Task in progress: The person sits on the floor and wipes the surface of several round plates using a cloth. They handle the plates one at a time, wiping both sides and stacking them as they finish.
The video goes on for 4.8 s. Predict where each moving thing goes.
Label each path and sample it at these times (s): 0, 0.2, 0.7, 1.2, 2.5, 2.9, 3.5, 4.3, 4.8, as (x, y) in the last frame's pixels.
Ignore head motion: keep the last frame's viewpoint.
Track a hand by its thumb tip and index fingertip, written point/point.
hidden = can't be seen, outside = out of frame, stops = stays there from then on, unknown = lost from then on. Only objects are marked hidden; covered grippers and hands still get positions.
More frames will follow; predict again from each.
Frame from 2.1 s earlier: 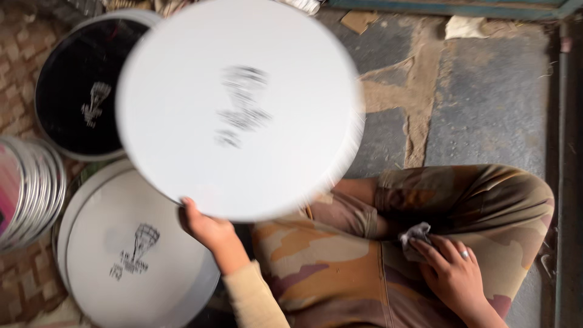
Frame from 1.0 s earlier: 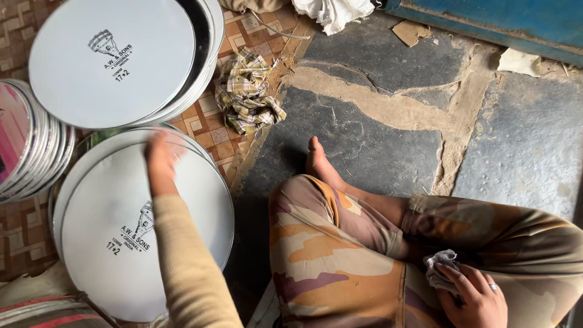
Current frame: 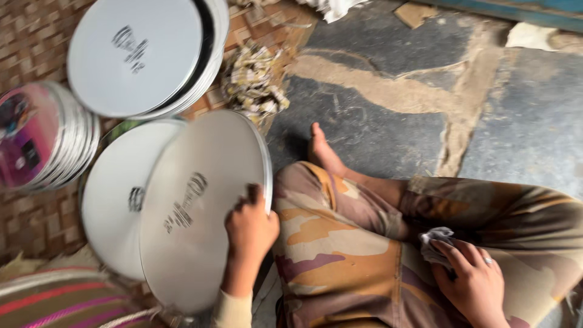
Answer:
white round plate with black logo: (202, 210) (258, 214) (299, 214) (343, 215) (453, 187) (458, 188) (462, 195) (469, 194) (458, 201)
small gray cloth: (437, 245) (434, 247) (436, 248) (404, 239) (370, 87) (363, 219) (363, 227) (391, 287) (538, 225)
left hand: (266, 214)/(260, 192) (331, 225)/(324, 203) (404, 285)/(399, 272) (306, 223)/(284, 209) (314, 184)/(321, 169) (330, 174)/(323, 165) (351, 178)/(322, 165) (353, 182)/(327, 166) (345, 182)/(326, 170)
right hand: (436, 264)/(437, 240) (433, 265)/(434, 240) (439, 268)/(440, 244) (412, 263)/(406, 235) (367, 118)/(360, 113) (398, 206)/(392, 190) (415, 204)/(412, 190) (427, 299)/(406, 283) (546, 257)/(538, 242)

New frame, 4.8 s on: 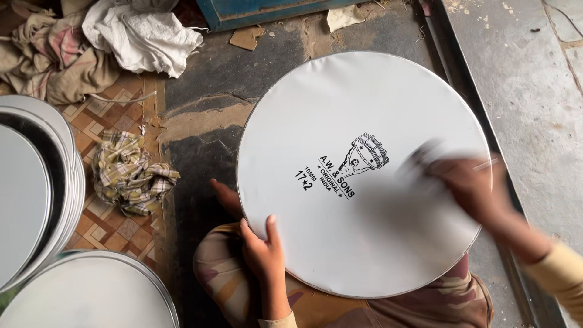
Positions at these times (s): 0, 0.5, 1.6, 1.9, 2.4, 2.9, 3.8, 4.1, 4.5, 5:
white round plate with black logo: (364, 174) (362, 167) (372, 191) (369, 189) (368, 175) (362, 176) (366, 172) (369, 173) (355, 173) (363, 166)
small gray cloth: (423, 159) (247, 205) (459, 100) (446, 203) (318, 291) (226, 136) (310, 262) (232, 176) (416, 82) (333, 276)
left hand: (270, 221)/(247, 220) (247, 229)/(244, 216) (263, 217)/(256, 222) (262, 217)/(257, 223) (248, 239)/(253, 208) (265, 224)/(236, 213) (252, 224)/(260, 220) (243, 224)/(257, 226) (257, 222)/(257, 225) (249, 227)/(256, 226)
right hand: (442, 178)/(431, 171) (271, 205)/(255, 206) (467, 118)/(460, 102) (468, 221)/(452, 207) (344, 296)/(319, 293) (253, 143)/(233, 134) (340, 273)/(311, 263) (259, 194)/(238, 176) (428, 106)/(410, 95) (366, 291)/(338, 278)

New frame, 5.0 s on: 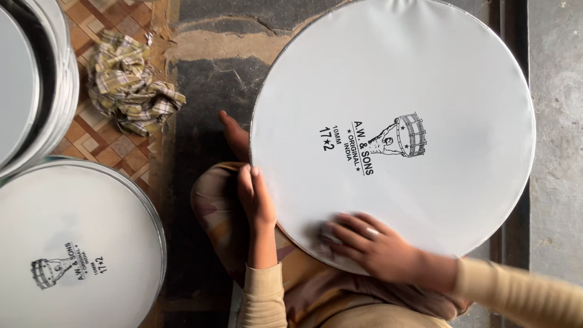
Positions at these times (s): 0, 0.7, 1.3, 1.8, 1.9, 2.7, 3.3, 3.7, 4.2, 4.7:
small gray cloth: (328, 237) (462, 57) (331, 252) (273, 40) (347, 10) (293, 206) (427, 114) (357, 157) (477, 140) (270, 155)
left hand: (256, 170)/(262, 171) (258, 168)/(262, 174) (250, 177)/(258, 167) (253, 170)/(258, 173) (257, 168)/(259, 171) (245, 174)/(255, 164) (258, 168)/(263, 172) (267, 168)/(257, 167) (269, 168)/(260, 169) (251, 178)/(259, 169)
right hand: (357, 258)/(333, 240) (469, 81)/(460, 60) (350, 269)/(329, 250) (295, 60)/(278, 33) (363, 39)/(348, 16) (319, 224)/(295, 202) (426, 148)/(434, 116) (369, 184)/(361, 155) (467, 168)/(478, 133) (297, 172)/(279, 153)

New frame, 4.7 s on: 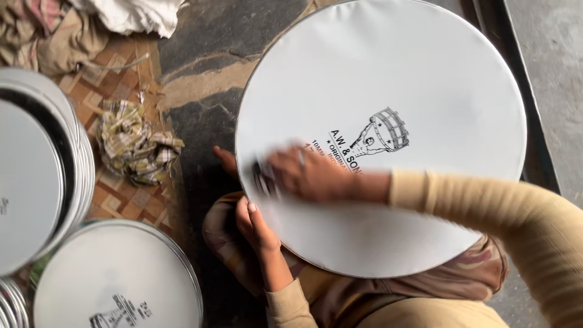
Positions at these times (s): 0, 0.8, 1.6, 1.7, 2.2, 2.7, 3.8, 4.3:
white round plate with black logo: (381, 138) (379, 144) (367, 146) (358, 149) (166, 181) (16, 241) outside outside
white round plate with black logo: (118, 302) (118, 302) (118, 302) (118, 302) (118, 302) (118, 302) outside outside
small gray cloth: (266, 179) (313, 241) (466, 229) (448, 232) (424, 188) (426, 185) (427, 174) (418, 175)
left hand: (251, 205)/(257, 194) (246, 204)/(252, 190) (275, 201)/(266, 199) (276, 205)/(265, 203) (164, 310)/(170, 298) (138, 251)/(145, 239) (186, 280)/(157, 290) (207, 283)/(186, 279)
right hand: (295, 190)/(274, 174) (339, 255)/(315, 240) (474, 247)/(463, 225) (465, 250)/(450, 232) (444, 199)/(422, 184) (447, 198)/(426, 183) (443, 184)/(427, 173) (435, 185)/(420, 172)

